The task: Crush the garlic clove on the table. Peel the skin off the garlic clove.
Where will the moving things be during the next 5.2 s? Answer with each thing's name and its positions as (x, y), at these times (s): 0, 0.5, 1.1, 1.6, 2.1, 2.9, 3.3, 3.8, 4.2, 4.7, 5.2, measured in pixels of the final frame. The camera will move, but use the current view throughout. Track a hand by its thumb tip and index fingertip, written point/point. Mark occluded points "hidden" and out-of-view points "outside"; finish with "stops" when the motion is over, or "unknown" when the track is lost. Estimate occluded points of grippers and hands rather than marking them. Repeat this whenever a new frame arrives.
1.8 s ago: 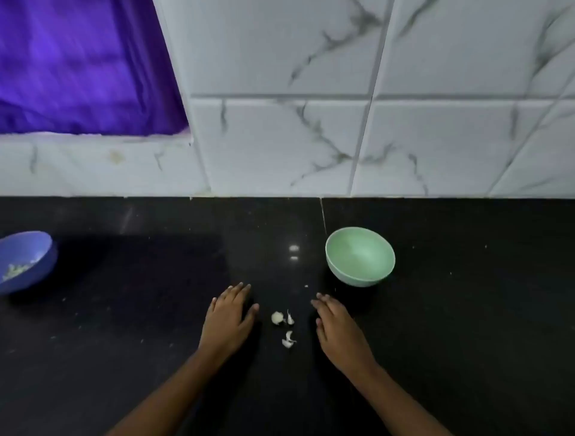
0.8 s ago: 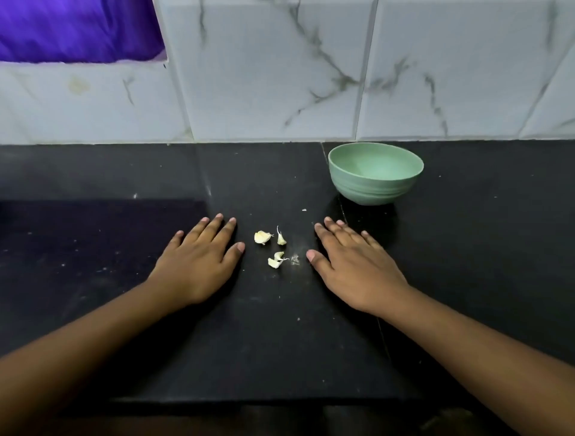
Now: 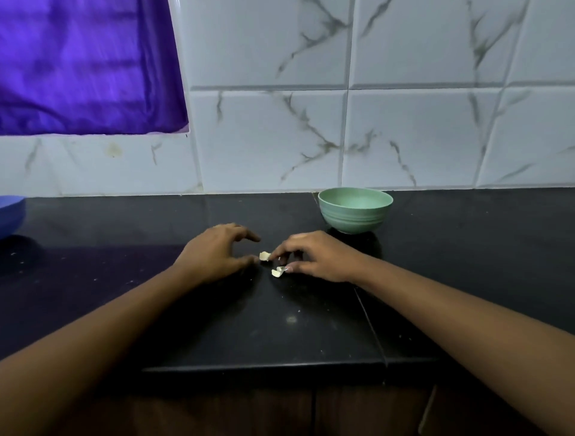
garlic clove cluster: (265, 256) (265, 256) (265, 256) (265, 256) (265, 256) (265, 256) (265, 256) (283, 241) (285, 239) (298, 236) (299, 232)
small garlic clove: (281, 258) (281, 258) (281, 258) (277, 253) (292, 238) (295, 246) stops
small garlic clove: (281, 269) (306, 252) (315, 250) hidden hidden (315, 250) stops
small garlic clove: (276, 273) (276, 278) (299, 240) hidden hidden hidden hidden hidden hidden hidden (281, 242)
papery garlic skin: hidden hidden hidden hidden hidden hidden hidden hidden hidden (287, 239) (269, 281)
left hand: (261, 259)/(261, 239) (280, 278)/(287, 267) (301, 238)/(299, 237) (257, 243)/(264, 239) (284, 244)/(288, 232) (282, 240)/(283, 242) (249, 239)/(249, 243) (281, 253)/(280, 253) (284, 250)/(285, 248) (286, 240)/(284, 241) (272, 269)/(270, 266)
right hand: (285, 271)/(272, 258) (307, 256)/(307, 250) (319, 253)/(314, 247) (273, 256)/(274, 249) (288, 245)/(287, 241) (314, 241)/(303, 238) (267, 247)/(265, 243) (290, 242)/(282, 239) (287, 236)/(280, 236) (294, 234)/(294, 230) (300, 232)/(301, 228)

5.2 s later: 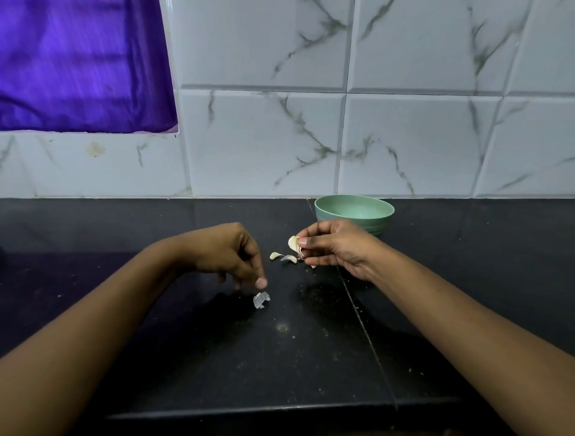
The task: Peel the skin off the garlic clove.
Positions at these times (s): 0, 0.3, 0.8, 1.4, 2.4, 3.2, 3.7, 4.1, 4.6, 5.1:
garlic clove cluster: (295, 244) (291, 250) (295, 245) (279, 247) (290, 242) (294, 241) (295, 234) (293, 233) (292, 238) (302, 230)
small garlic clove: hidden hidden hidden (300, 258) (295, 271) stops
left hand: (264, 285)/(262, 283) (292, 246)/(295, 239) (293, 242)/(293, 240) (279, 251)/(283, 242) (289, 246)/(285, 243) (293, 243)/(296, 234) (294, 237)/(294, 232) (294, 235)/(291, 231) (293, 229)/(290, 229) (284, 222)/(287, 223)
right hand: (295, 243)/(297, 240) (291, 245)/(296, 239) (293, 244)/(297, 241) (298, 260)/(296, 255) (287, 245)/(291, 241) (290, 244)/(296, 238) (291, 241)/(297, 236) (291, 238)/(296, 233) (290, 238)/(296, 234) (298, 236)/(300, 228)

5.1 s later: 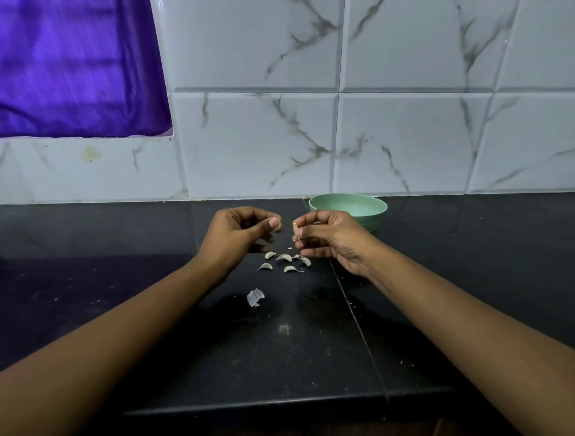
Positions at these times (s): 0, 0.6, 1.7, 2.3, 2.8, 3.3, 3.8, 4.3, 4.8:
garlic clove cluster: (296, 228) (309, 251) (305, 246) (294, 238) (298, 236) (300, 239) (306, 245) (313, 248) (312, 258)
small garlic clove: (286, 257) (286, 257) (286, 257) (287, 237) (291, 241) (296, 247) (296, 257) stops
papery garlic skin: (255, 297) (255, 297) (255, 297) (255, 297) (255, 297) (255, 297) (236, 294) (267, 296) (268, 295)
left hand: (278, 221)/(280, 221) (283, 264)/(280, 261) (284, 249)/(285, 240) (287, 237)/(281, 238) (289, 243)/(285, 245) (283, 234)/(278, 237) (230, 289)/(250, 283) (261, 295)/(279, 283) (264, 258)/(260, 262)
right hand: (292, 234)/(293, 226) (304, 255)/(305, 252) (303, 245)/(303, 244) (289, 241)/(293, 236) (292, 239)/(299, 234) (294, 245)/(301, 236) (299, 251)/(304, 244) (311, 251)/(310, 248) (313, 257)/(309, 255)

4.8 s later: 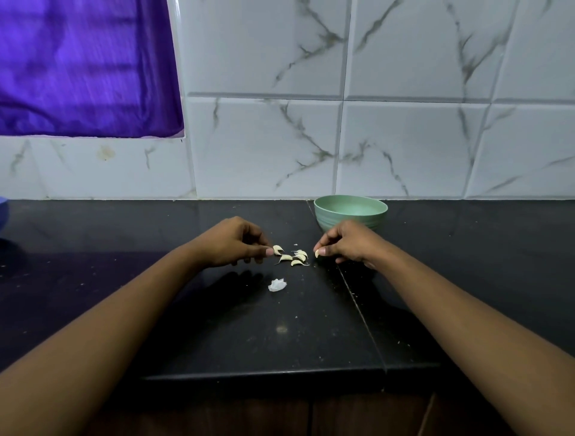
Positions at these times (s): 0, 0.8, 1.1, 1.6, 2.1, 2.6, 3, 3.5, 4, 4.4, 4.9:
garlic clove cluster: (317, 253) hidden hidden (302, 220) (291, 223) (295, 225) (294, 222) (277, 222) (285, 241) (290, 245) (294, 243)
left hand: (273, 251)/(270, 255) (284, 264)/(288, 260) (285, 265)/(289, 262) (297, 234)/(296, 218) (292, 227)/(293, 221) (297, 229)/(299, 222) (298, 227)/(296, 221) (276, 222)/(282, 221) (283, 244)/(287, 246) (286, 248)/(290, 247) (290, 245)/(291, 242)
right hand: (318, 253)/(314, 251) (317, 252)/(314, 253) (312, 250)/(312, 248) (303, 221)/(303, 215) (293, 225)/(291, 224) (295, 222)/(295, 227) (294, 220)/(295, 227) (287, 260)/(288, 259) (290, 255)/(285, 252) (297, 241)/(292, 237) (297, 240)/(296, 243)

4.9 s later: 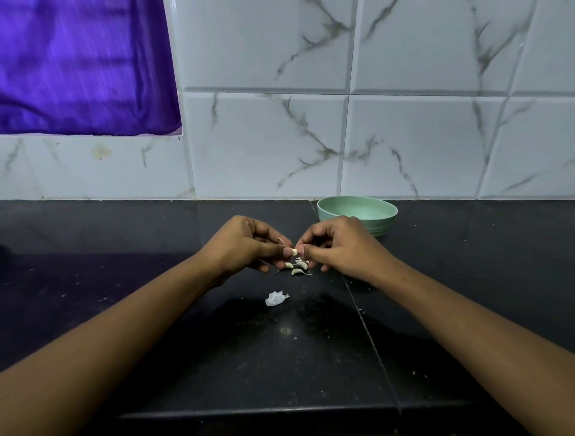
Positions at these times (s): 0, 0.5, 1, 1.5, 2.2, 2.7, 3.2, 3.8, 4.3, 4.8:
garlic clove cluster: (294, 252) (299, 251) (292, 244) (299, 243) (300, 249) (300, 250) (300, 251) (298, 244) (302, 246) (291, 232)
left hand: (290, 253)/(290, 250) (294, 252)/(296, 249) (287, 241)/(290, 244) (294, 240)/(295, 241) (297, 246)/(297, 246) (296, 247)/(296, 247) (297, 247)/(296, 248) (293, 240)/(293, 243) (298, 243)/(298, 242) (285, 233)/(286, 233)
right hand: (298, 248)/(295, 251) (303, 247)/(303, 252) (299, 249)/(296, 241) (298, 242)/(306, 238) (298, 247)/(303, 246) (296, 248)/(303, 247) (297, 248)/(303, 248) (301, 244)/(305, 239) (301, 244)/(305, 242) (308, 243)/(312, 236)

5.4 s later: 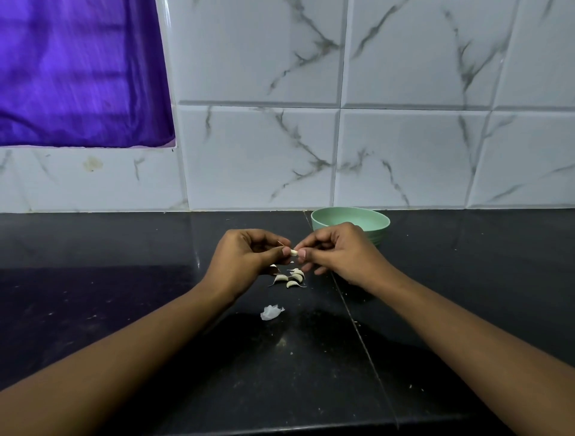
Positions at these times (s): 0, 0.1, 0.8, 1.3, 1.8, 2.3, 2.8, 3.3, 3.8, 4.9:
right hand: (297, 251)/(294, 253) (299, 254)/(296, 255) (299, 256)/(302, 256) (306, 262)/(314, 261) (296, 258)/(303, 262) (305, 256)/(305, 263) (289, 274)/(291, 283) (292, 252)/(294, 252) (301, 261)/(298, 263) (294, 259)/(302, 261)

